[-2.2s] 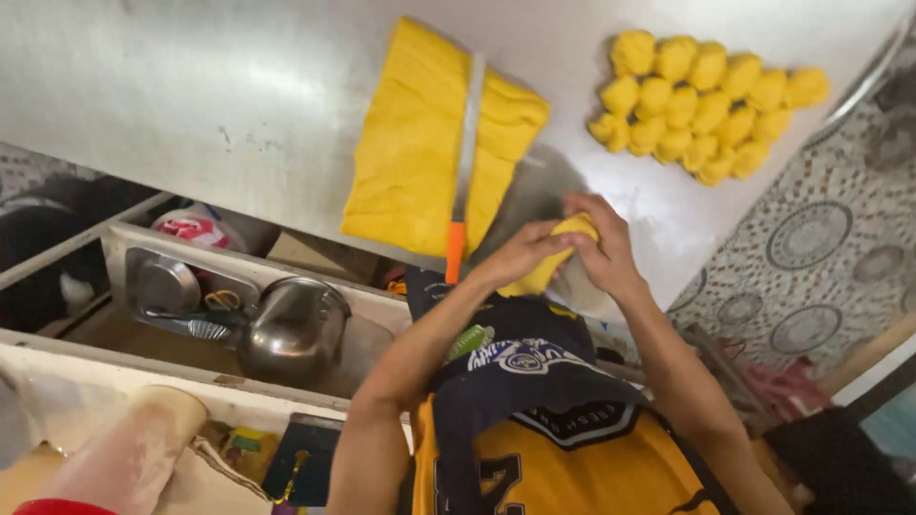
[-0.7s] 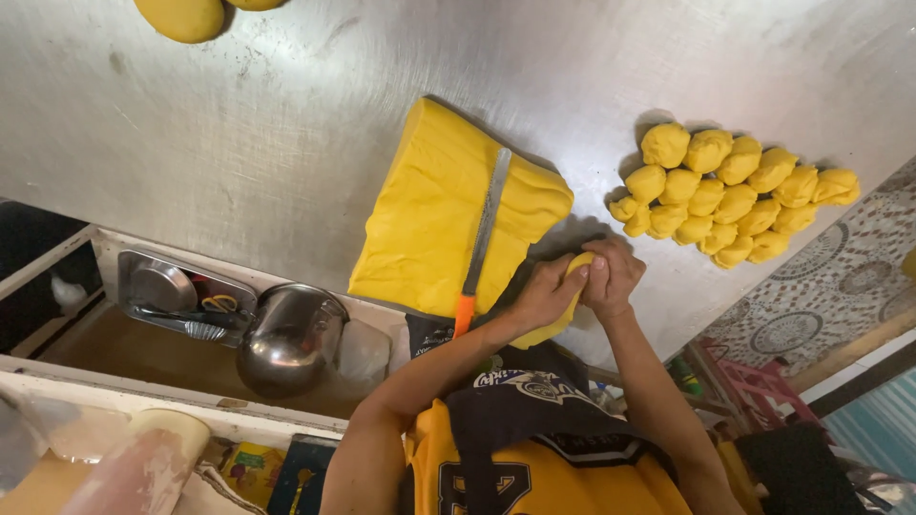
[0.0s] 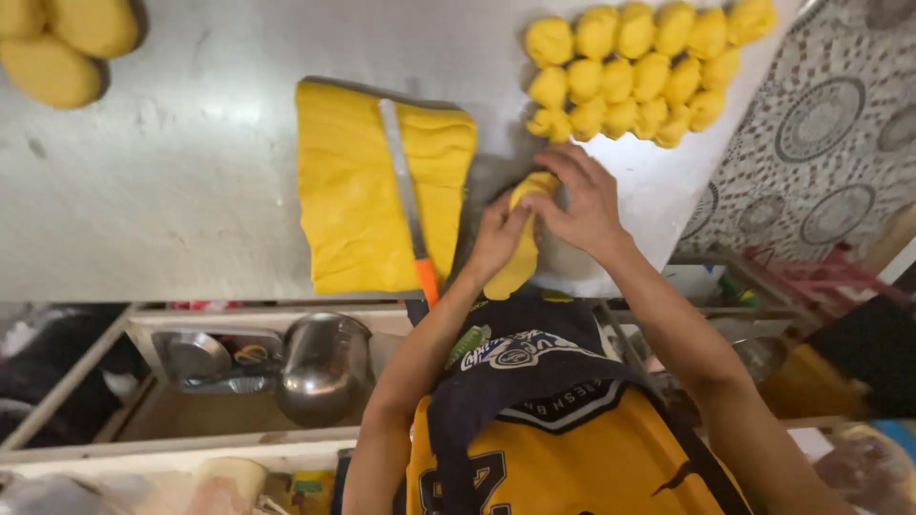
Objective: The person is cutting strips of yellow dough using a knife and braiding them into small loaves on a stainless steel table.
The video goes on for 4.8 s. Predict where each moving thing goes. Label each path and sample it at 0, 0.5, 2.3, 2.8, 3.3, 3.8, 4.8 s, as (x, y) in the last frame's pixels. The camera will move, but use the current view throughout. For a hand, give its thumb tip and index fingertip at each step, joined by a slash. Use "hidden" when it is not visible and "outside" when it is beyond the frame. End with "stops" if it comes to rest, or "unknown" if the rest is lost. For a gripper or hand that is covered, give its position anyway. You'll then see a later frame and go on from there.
short yellow dough strip: (521, 240) (526, 242) (537, 235) (538, 235) (564, 254) (576, 308) (526, 361)
left hand: (528, 200)/(537, 208) (535, 200)/(534, 212) (548, 202)/(549, 209) (549, 203)/(548, 216) (573, 247)/(575, 241) (588, 293)/(588, 308) (534, 325)/(534, 331)
right hand: (525, 196)/(535, 158) (581, 92)/(588, 58) (678, 133)/(711, 109) (617, 150)/(637, 123) (564, 252)/(572, 223) (562, 295)/(570, 284) (545, 347)/(547, 341)

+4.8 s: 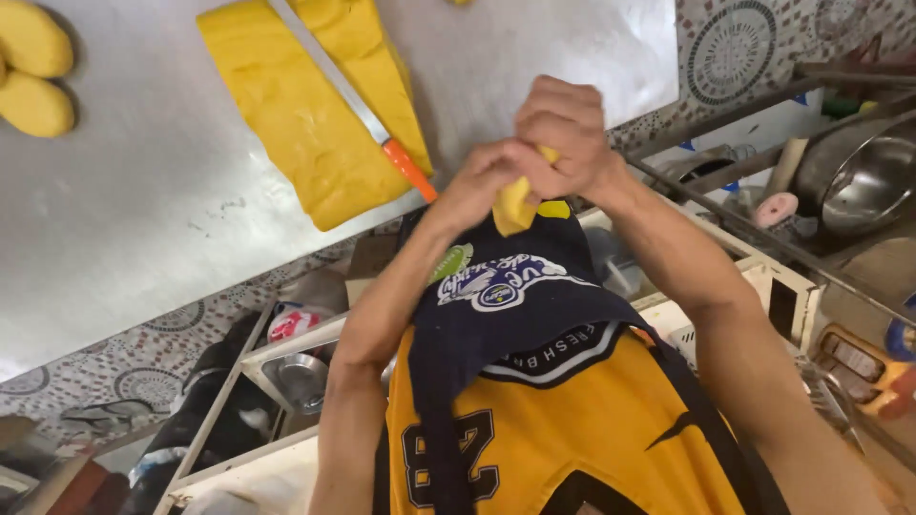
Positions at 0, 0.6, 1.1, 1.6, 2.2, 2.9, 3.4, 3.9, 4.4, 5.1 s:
short yellow dough strip: (518, 197) (463, 116) (513, 185) (501, 107) (489, 103) (505, 103) (525, 156) (510, 88) (576, 160) hidden
small yellow dough ball: hidden hidden (569, 0) outside outside outside outside outside outside hidden
left hand: (519, 165)/(529, 179) (478, 134)/(444, 74) (526, 185)/(528, 166) (510, 126)/(507, 104) (509, 120)/(472, 29) (528, 115)/(525, 96) (538, 139)/(536, 141) (511, 112)/(505, 45) (564, 161)/(570, 167) (293, 224)/(307, 209)
right hand: (505, 147)/(517, 151) (460, 128)/(455, 96) (527, 13)/(553, 6) (496, 91)/(501, 73) unknown

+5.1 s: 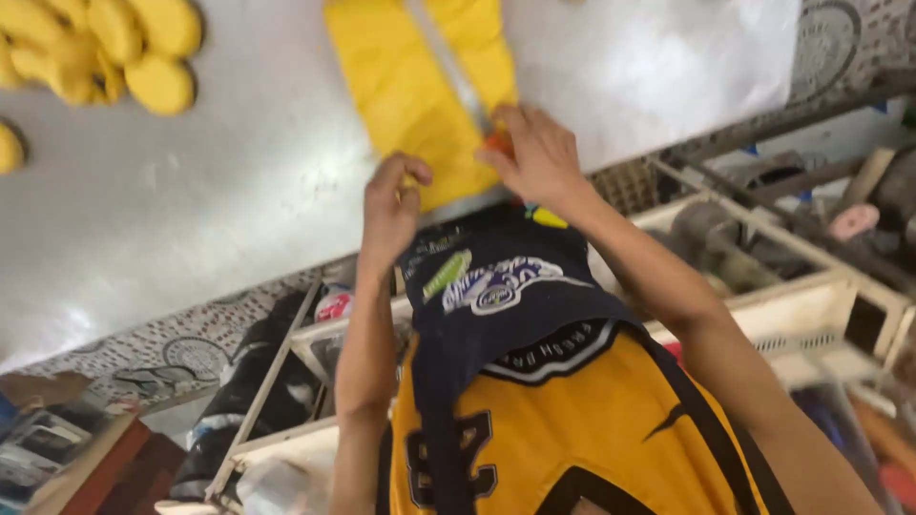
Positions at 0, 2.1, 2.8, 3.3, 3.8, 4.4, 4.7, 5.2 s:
knife with orange handle: (458, 77) (479, 74) (463, 124) (431, 59) stops
long yellow dough strip: hidden hidden hidden (502, 63) (635, 101) (620, 112) (684, 146) (592, 204)
right hand: (485, 148)/(503, 109) (502, 144)/(494, 76) (478, 180)/(477, 127) (520, 27)/outside (684, 102)/(719, 80) (803, 103)/(824, 72) (708, 176)/(708, 112) (610, 173)/(614, 166)

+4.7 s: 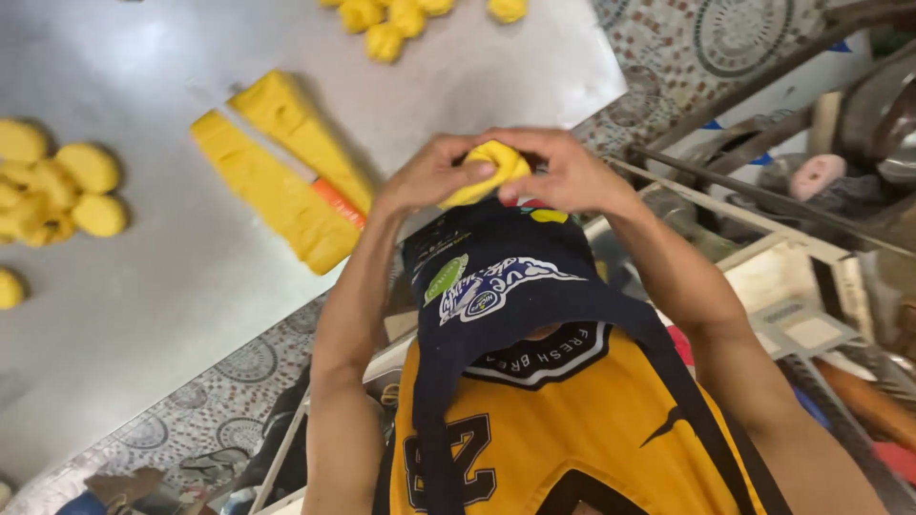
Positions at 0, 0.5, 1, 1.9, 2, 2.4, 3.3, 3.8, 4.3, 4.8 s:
long yellow dough strip: (484, 172) (405, 242) (414, 141) (392, 167) (408, 151) (411, 192) (403, 208) (410, 173) (331, 167) (425, 216)
small yellow dough ball: hidden hidden outside (455, 14) stops
small yellow dough ball: hidden hidden hidden hidden hidden (440, 136) (404, 53) stops
small yellow dough ball: hidden hidden hidden hidden hidden hidden (412, 108) (384, 77) stops
small yellow dough ball: hidden hidden hidden hidden hidden hidden hidden hidden (419, 90) (387, 106)
left hand: (492, 168)/(499, 168) (429, 221)/(435, 237) (438, 141)/(355, 76) (417, 176)/(337, 113) (421, 171)/(362, 108) (431, 212)/(441, 215) (402, 193)/(411, 183) (420, 177)/(419, 156) (365, 186)/(331, 144) (441, 184)/(453, 176)
right hand: (502, 193)/(484, 140) (387, 216)/(405, 207) (458, 42)/outside (431, 94)/(438, 53) (402, 145)/(394, 119) (398, 125)/(436, 130) (388, 142)/(415, 107) (386, 161)/(398, 153) (427, 107)/(426, 73) (401, 189)/(403, 177)

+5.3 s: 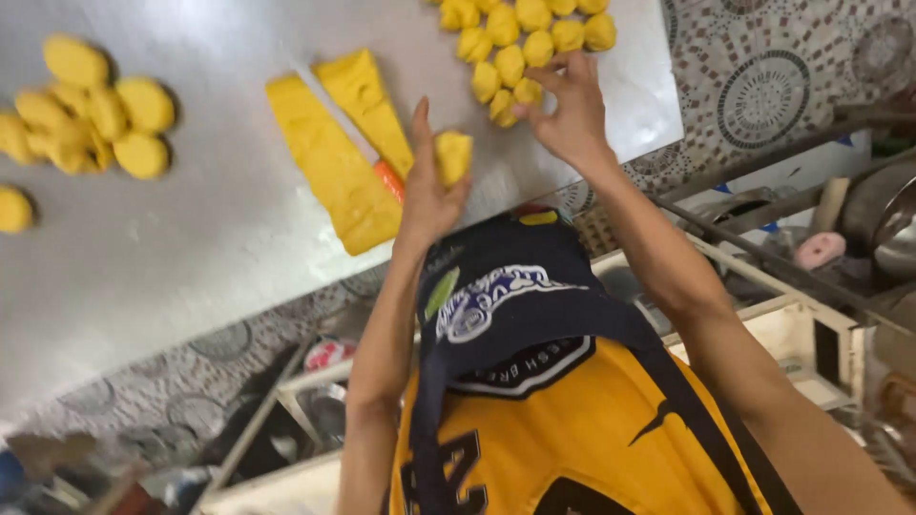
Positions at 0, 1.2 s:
long yellow dough strip: (452, 157) (508, 205)
small yellow dough ball: (528, 93) (538, 70)
left hand: (466, 177)/(428, 105) (520, 194)/(524, 202)
right hand: (508, 119)/(516, 84) (495, 189)/(505, 170)

